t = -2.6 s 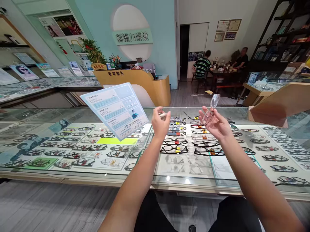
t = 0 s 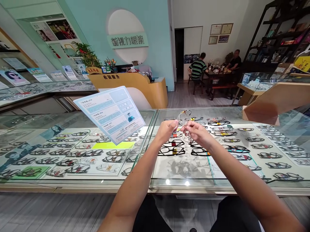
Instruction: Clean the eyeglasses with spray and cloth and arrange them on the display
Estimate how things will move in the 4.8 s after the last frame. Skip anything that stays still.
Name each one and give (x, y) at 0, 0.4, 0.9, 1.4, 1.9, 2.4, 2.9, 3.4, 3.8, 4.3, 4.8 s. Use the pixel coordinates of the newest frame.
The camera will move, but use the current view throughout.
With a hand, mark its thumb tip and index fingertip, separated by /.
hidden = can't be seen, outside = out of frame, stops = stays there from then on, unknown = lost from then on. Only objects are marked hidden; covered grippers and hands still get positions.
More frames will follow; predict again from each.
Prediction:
clear-framed eyeglasses: (185, 124) (185, 124) (189, 121) (192, 120) (192, 120) (195, 116) (194, 115) (191, 119) (193, 118) (191, 117) (189, 118)
small white spray bottle: (174, 128) (175, 128) (178, 129) (155, 114) (156, 121) stops
beige cleaning cloth: hidden hidden hidden hidden hidden (138, 113) (178, 127) (184, 129) (186, 129) (189, 133) (190, 135)
left hand: (178, 120)/(174, 131) (178, 119)/(174, 131) (183, 125)/(177, 135) (158, 116)/(157, 116) (160, 123)/(157, 123) (142, 114)/(141, 107) (182, 119)/(179, 121) (182, 119)/(180, 121) (181, 119)/(184, 121) (192, 128)/(190, 129) (194, 134)/(190, 129)
right hand: (187, 126)/(189, 129) (187, 126)/(189, 129) (191, 122)/(191, 124) (195, 118)/(194, 120) (194, 119)/(194, 121) (198, 117)/(196, 118) (196, 118)/(197, 121) (192, 120)/(192, 123) (192, 120)/(191, 122) (192, 120)/(192, 123) (191, 121)/(189, 124)

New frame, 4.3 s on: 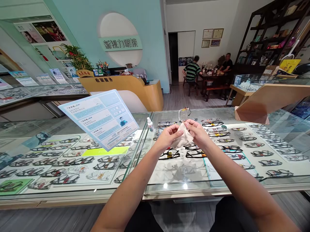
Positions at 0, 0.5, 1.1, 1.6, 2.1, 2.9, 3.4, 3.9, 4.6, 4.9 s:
clear-framed eyeglasses: (184, 120) (182, 121) (183, 121) (183, 120) (184, 119) (183, 120) (183, 120) (179, 127) (178, 129) (177, 129)
beige cleaning cloth: (183, 136) (183, 138) (182, 137) (183, 135) (184, 136) (183, 135) (175, 131) (172, 130) stops
left hand: (185, 131)/(183, 131) (187, 137)/(184, 132) (185, 131)/(186, 128) (187, 133)/(187, 126) (185, 132)/(189, 130) (187, 133)/(188, 131) (172, 120)/(179, 124) (171, 121)/(177, 122) (176, 124)/(174, 130) (176, 128)/(175, 127)
right hand: (185, 123)/(185, 126) (183, 124)/(182, 127) (183, 124)/(182, 126) (184, 123)/(185, 126) (186, 123)/(186, 126) (185, 123)/(184, 125) (187, 121)/(186, 125) (178, 130)/(181, 134) (178, 132)/(178, 138) (180, 131)/(179, 135)

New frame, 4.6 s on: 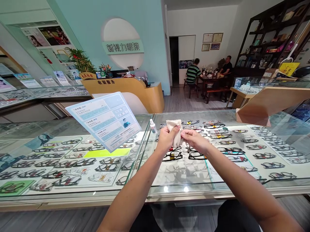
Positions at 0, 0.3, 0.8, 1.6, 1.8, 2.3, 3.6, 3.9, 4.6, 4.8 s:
clear-framed eyeglasses: (181, 131) (181, 131) (179, 131) (183, 126) (185, 124) (184, 125) (202, 98) (203, 96) (185, 80) (188, 82)
beige cleaning cloth: (175, 131) (175, 131) (173, 130) (173, 128) (171, 129) (172, 128) (174, 100) (170, 102) (154, 94) (157, 94)
left hand: (180, 125)/(177, 131) (180, 130)/(178, 129) (176, 124)/(176, 132) (169, 118)/(173, 121) (168, 117)/(172, 120) (170, 118)/(175, 118) (198, 107)/(186, 77) (195, 104)/(182, 77) (181, 92)/(160, 74) (183, 93)/(162, 75)
right hand: (181, 134)/(182, 140) (184, 132)/(183, 136) (181, 134)/(181, 138) (186, 127)/(185, 132) (189, 124)/(187, 129) (184, 128)/(186, 131) (208, 92)/(205, 110) (242, 74)/(220, 86) (203, 95)/(216, 69) (204, 95)/(213, 72)

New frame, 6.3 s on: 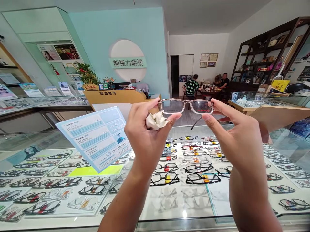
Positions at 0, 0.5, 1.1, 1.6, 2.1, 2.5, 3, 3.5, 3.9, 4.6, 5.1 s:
clear-framed eyeglasses: (187, 105) (188, 106) (187, 106) (187, 107) (181, 104) (183, 103) (183, 104) (181, 101) (178, 102) (182, 105) (180, 104)
beige cleaning cloth: (156, 121) (158, 121) (158, 121) (159, 121) (151, 114) (155, 114) (155, 116) (152, 113) (155, 113) (156, 125) (155, 121)
left hand: (180, 116)/(161, 101) (181, 117)/(164, 102) (181, 116)/(165, 102) (182, 117)/(165, 103) (175, 112)/(160, 101) (177, 114)/(165, 103) (178, 113)/(159, 103) (176, 111)/(160, 97) (176, 108)/(159, 95) (179, 113)/(149, 97) (177, 111)/(150, 94)
right hand: (205, 116)/(210, 100) (205, 116)/(210, 101) (204, 116)/(208, 103) (203, 117)/(206, 106) (199, 115)/(204, 100) (201, 113)/(207, 93) (199, 113)/(201, 100) (199, 112)/(206, 93) (194, 116)/(201, 91) (212, 102)/(205, 98) (214, 103)/(207, 98)

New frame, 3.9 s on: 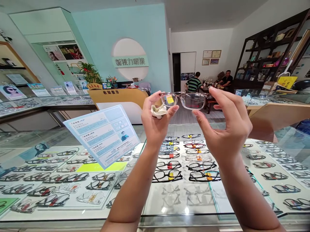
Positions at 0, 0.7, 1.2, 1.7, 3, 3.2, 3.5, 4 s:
beige cleaning cloth: (158, 111) (160, 122) (159, 119) (162, 117) (163, 117) (161, 117) (157, 120) (158, 116)
left hand: (180, 105)/(162, 93) (183, 110)/(153, 95) (181, 109)/(154, 91) (183, 108)/(160, 92) (185, 109)/(160, 97) (182, 109)/(159, 97) (179, 110)/(154, 99) (177, 106)/(163, 101)
right hand: (198, 113)/(206, 87) (217, 99)/(209, 95) (219, 100)/(212, 95) (221, 101)/(210, 93) (220, 98)/(210, 99) (219, 99)/(209, 99) (214, 100)/(206, 101) (215, 100)/(203, 98)

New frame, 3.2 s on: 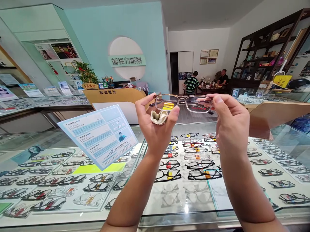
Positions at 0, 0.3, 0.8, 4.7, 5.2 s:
beige cleaning cloth: (159, 117) (155, 120) (155, 115) outside (163, 143)
left hand: (180, 108)/(156, 96) (176, 109)/(151, 98) (174, 105)/(160, 100) unknown
right hand: (217, 97)/(206, 98) (211, 98)/(204, 100) (212, 99)/(200, 97) (184, 144)/(182, 142) (187, 142)/(181, 140)

